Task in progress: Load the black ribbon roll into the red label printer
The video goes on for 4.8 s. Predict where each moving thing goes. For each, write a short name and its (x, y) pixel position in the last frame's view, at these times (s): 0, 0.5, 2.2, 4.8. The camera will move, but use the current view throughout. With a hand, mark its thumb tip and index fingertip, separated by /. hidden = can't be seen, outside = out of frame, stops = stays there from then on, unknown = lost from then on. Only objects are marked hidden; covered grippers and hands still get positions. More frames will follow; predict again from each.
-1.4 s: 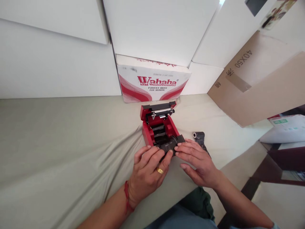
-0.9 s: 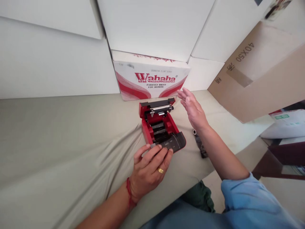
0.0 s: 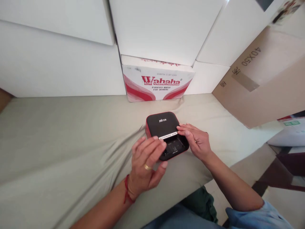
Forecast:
black ribbon roll: hidden hidden (162, 129) (182, 166)
black ribbon roll: (201, 139) (201, 139) (201, 139) (161, 127)
left hand: (163, 159)/(167, 144) (152, 144)/(161, 140) (159, 149)/(146, 119) unknown
right hand: (184, 131)/(175, 134) (185, 132)/(175, 133) (166, 128)/(163, 127) (163, 129)/(159, 125)

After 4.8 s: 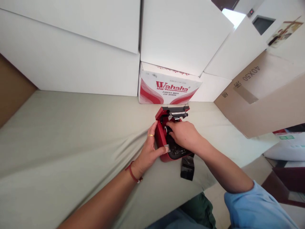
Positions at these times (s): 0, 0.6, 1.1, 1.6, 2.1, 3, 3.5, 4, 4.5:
right hand: (172, 131)/(167, 127) (182, 154)/(174, 151) (186, 167)/(178, 154) (194, 161)/(188, 156) (197, 106)/(189, 99) (190, 139)/(182, 137) (192, 137)/(183, 137) (193, 158)/(184, 151) (194, 157)/(185, 151)

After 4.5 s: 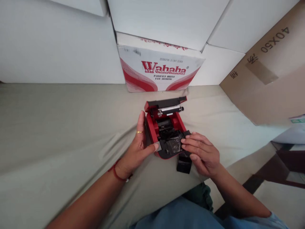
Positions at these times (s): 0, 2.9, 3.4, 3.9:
black ribbon roll: (184, 163) (171, 126) (164, 123) (163, 126)
right hand: (190, 155)/(179, 149) (174, 127)/(166, 120) (166, 119)/(160, 114) (181, 159)/(171, 145)

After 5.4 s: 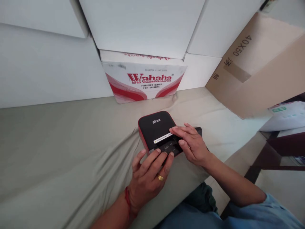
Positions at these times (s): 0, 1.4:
left hand: (164, 163)/(173, 157) (153, 152)/(129, 122)
right hand: (178, 141)/(168, 130) (182, 167)/(172, 156)

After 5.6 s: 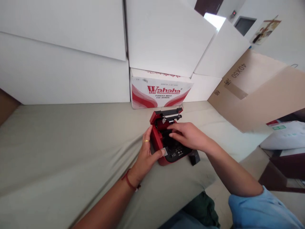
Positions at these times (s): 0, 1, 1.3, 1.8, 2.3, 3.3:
red and black label printer: hidden (168, 132) (168, 132) (171, 135) (170, 137) (170, 138)
right hand: (170, 135)/(164, 132) (187, 160)/(180, 152) (194, 139)/(185, 133) (179, 119)/(170, 121) (182, 142)/(173, 138) (190, 163)/(183, 154)

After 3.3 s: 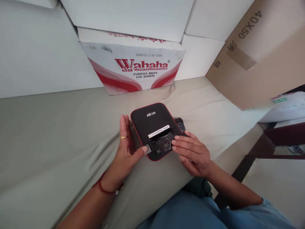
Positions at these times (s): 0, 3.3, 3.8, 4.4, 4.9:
red and black label printer: (155, 130) (154, 127) (153, 126) (151, 126) (153, 124)
black ribbon roll: (180, 125) (154, 120) (152, 124) stops
left hand: (147, 145)/(122, 114) (150, 142)/(134, 115) unknown
right hand: (180, 157)/(170, 150) (161, 121)/(151, 115) (157, 124)/(149, 120) (173, 157)/(160, 151) (182, 107)/(173, 93)

